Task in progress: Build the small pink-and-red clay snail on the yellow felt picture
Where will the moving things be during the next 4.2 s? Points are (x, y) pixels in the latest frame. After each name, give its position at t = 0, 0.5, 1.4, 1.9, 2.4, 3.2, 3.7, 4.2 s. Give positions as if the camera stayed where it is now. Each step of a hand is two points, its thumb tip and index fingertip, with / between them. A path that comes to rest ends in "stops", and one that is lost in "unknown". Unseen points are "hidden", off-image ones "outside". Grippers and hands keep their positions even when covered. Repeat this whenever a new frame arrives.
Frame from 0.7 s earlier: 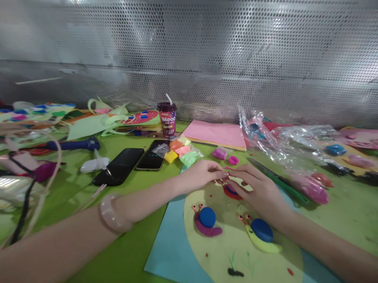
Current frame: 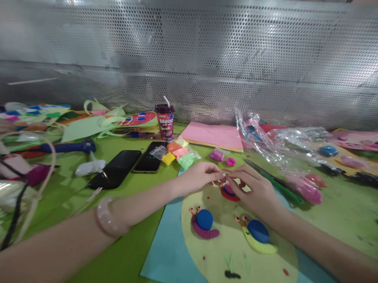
right hand: (230, 178)/(227, 179) (230, 179)/(228, 181) (229, 178)/(228, 182) (228, 177)/(227, 180) (229, 176)/(230, 179) (215, 231)/(208, 232) (218, 223)/(207, 227) (238, 178)/(228, 178)

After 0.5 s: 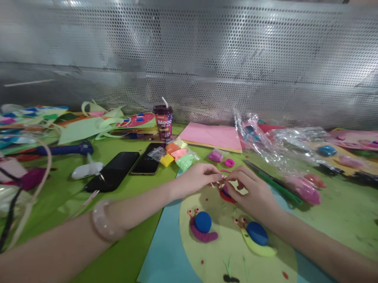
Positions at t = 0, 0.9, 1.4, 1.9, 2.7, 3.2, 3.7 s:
right hand: (229, 181)/(227, 183) (228, 180)/(227, 184) (227, 179)/(226, 182) (227, 178)/(229, 181) (213, 235)/(207, 236) (217, 226)/(206, 231) (236, 180)/(226, 180)

